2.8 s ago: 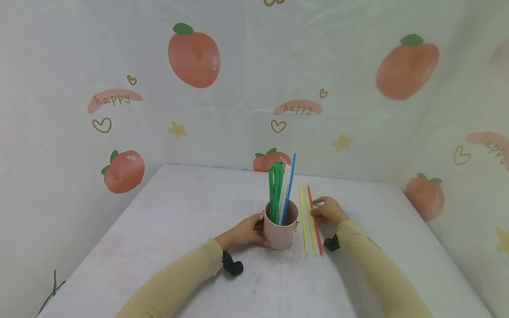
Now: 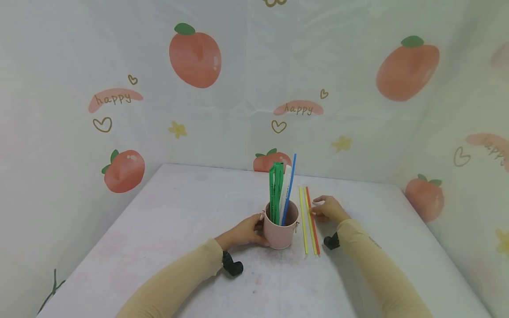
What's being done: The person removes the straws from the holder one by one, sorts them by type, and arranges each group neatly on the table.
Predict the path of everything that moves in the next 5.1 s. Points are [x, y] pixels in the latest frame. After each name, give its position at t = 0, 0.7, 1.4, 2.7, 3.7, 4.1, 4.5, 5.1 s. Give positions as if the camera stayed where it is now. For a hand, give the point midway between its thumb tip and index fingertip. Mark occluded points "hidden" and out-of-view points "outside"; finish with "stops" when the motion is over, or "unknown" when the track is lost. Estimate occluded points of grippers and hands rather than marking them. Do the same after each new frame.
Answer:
blue straw: [289, 192] [289, 192] [289, 192] [289, 192] [309, 176] [331, 165] [331, 174] [323, 191]
right hand: [312, 207] [305, 177] [293, 184] [287, 197] [310, 174] [331, 164] [332, 171] [325, 182]

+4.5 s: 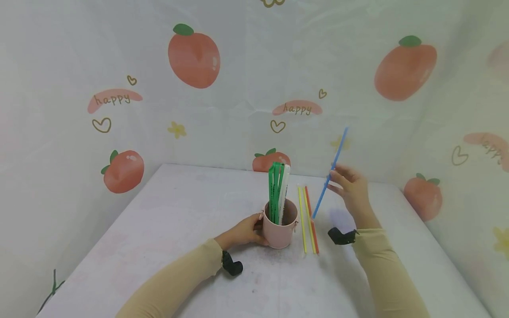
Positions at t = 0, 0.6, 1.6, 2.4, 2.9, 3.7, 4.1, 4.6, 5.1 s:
blue straw: [330, 173] [322, 191] [320, 213] [317, 219] stops
right hand: [331, 170] [324, 182] [318, 204] [314, 210] stops

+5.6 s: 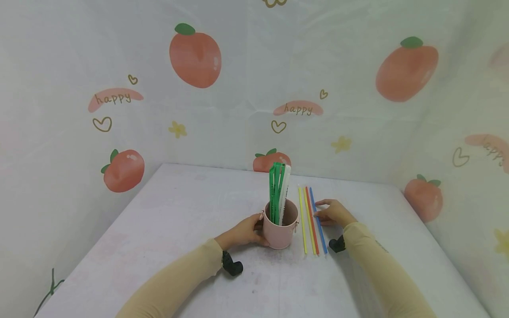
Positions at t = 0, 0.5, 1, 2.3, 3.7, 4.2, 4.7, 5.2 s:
right hand: [315, 211] [316, 211] [316, 211] [318, 212] [301, 186] [293, 183] [286, 189] [283, 193]

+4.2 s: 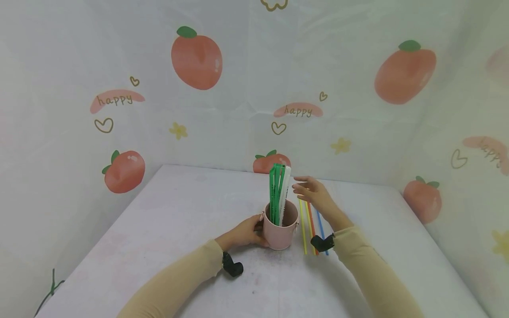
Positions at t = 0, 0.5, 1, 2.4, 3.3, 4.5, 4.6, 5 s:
white paper-wrapped straw: [285, 196] [285, 196] [285, 196] [286, 197] [286, 196] [305, 180] [311, 175] [333, 167]
right hand: [293, 184] [286, 190] [283, 194] [283, 195] [283, 195] [309, 169] [315, 163] [336, 153]

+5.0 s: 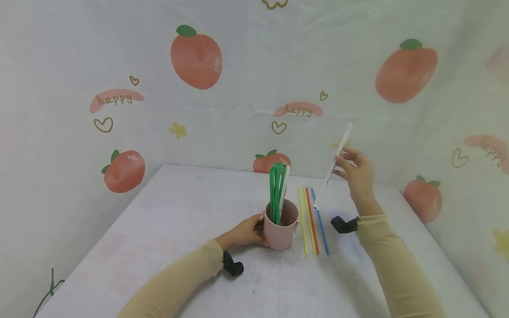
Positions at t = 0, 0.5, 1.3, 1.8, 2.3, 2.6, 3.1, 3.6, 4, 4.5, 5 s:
white paper-wrapped straw: [333, 166] [335, 183] [329, 208] [328, 216] [326, 220] stops
right hand: [337, 153] [337, 166] [326, 193] [325, 202] [324, 207] stops

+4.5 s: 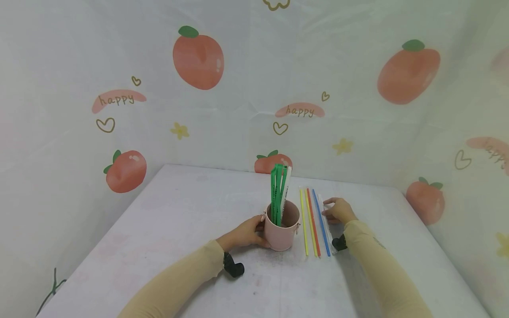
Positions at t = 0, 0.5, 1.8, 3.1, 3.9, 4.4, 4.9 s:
white paper-wrapped straw: [325, 223] [325, 223] [322, 208] [322, 208] [322, 208] [322, 208] hidden
right hand: [323, 210] [323, 210] [312, 184] [287, 188] [283, 195] [283, 195] [288, 190]

